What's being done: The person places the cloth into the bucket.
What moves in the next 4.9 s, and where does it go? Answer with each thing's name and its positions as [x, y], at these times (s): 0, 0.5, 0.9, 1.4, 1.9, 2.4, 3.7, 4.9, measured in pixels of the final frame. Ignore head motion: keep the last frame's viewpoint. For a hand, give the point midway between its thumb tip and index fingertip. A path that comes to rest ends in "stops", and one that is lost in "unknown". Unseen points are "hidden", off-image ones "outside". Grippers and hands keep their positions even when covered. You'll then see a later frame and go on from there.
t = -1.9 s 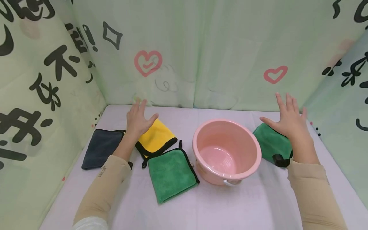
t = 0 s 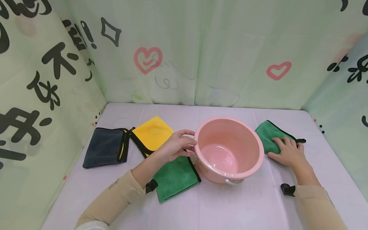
green cloth with black trim: [274, 137] [273, 135] [273, 134] [271, 127] [269, 115] [256, 117] [221, 148] [212, 155]
right hand: [272, 145] [271, 143] [276, 141] [282, 130] [282, 120] [271, 120] [231, 149] [217, 149]

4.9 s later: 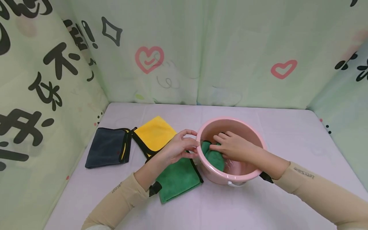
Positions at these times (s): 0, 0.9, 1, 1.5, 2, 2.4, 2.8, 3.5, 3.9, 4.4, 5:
green cloth with black trim: [214, 157] [216, 159] [216, 159] [223, 156] stops
left hand: [203, 138] [203, 138] [204, 138] [204, 138] [204, 138] [204, 138] [204, 138] [204, 138] [199, 144] [188, 166] [181, 178]
right hand: [220, 150] [223, 155] [224, 155] [240, 133] [279, 124] [280, 132] [270, 140] [266, 141] stops

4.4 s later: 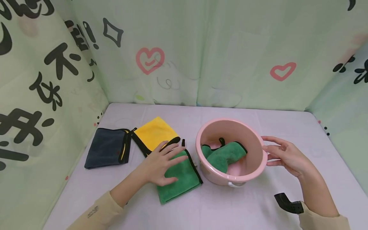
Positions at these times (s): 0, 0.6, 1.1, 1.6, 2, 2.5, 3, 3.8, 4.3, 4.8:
green cloth with black trim: [177, 175] [177, 175] [176, 176] [176, 175] [177, 175] [177, 171] [177, 170] [171, 144] [169, 121] [196, 118]
left hand: [187, 166] [180, 179] [180, 182] [181, 182] [182, 181] [183, 175] [186, 174] [180, 151] [179, 129] [203, 127]

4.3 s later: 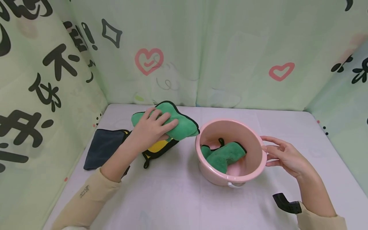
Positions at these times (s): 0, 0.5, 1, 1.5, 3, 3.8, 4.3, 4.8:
green cloth with black trim: [168, 122] [195, 119] [225, 135] [237, 148] [232, 156] [226, 155] stops
left hand: [179, 129] [202, 127] [229, 141] [243, 153] [238, 160] [239, 156] [214, 129] [175, 130]

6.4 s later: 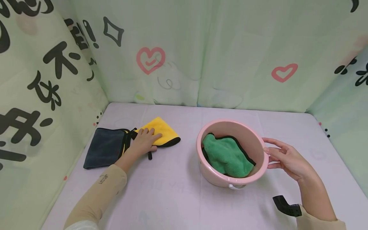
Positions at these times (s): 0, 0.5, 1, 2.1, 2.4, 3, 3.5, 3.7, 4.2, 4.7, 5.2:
yellow cloth with black trim: [158, 133] [158, 133] [162, 128] [215, 122] [230, 133] [238, 148] [238, 150] [238, 150] [237, 152] stops
left hand: [165, 141] [165, 140] [165, 131] [210, 122] [226, 132] [237, 146] [237, 152] [237, 155] [237, 159] [236, 161] [234, 162]

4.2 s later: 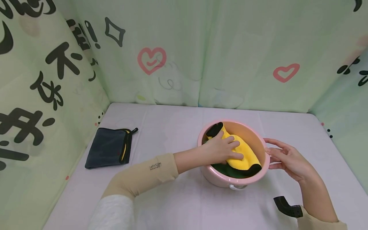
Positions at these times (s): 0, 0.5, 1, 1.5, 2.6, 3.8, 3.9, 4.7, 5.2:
left hand: [238, 160] [237, 161] [235, 162] [234, 158] [147, 132] [119, 153] [119, 153] [119, 150] [120, 148]

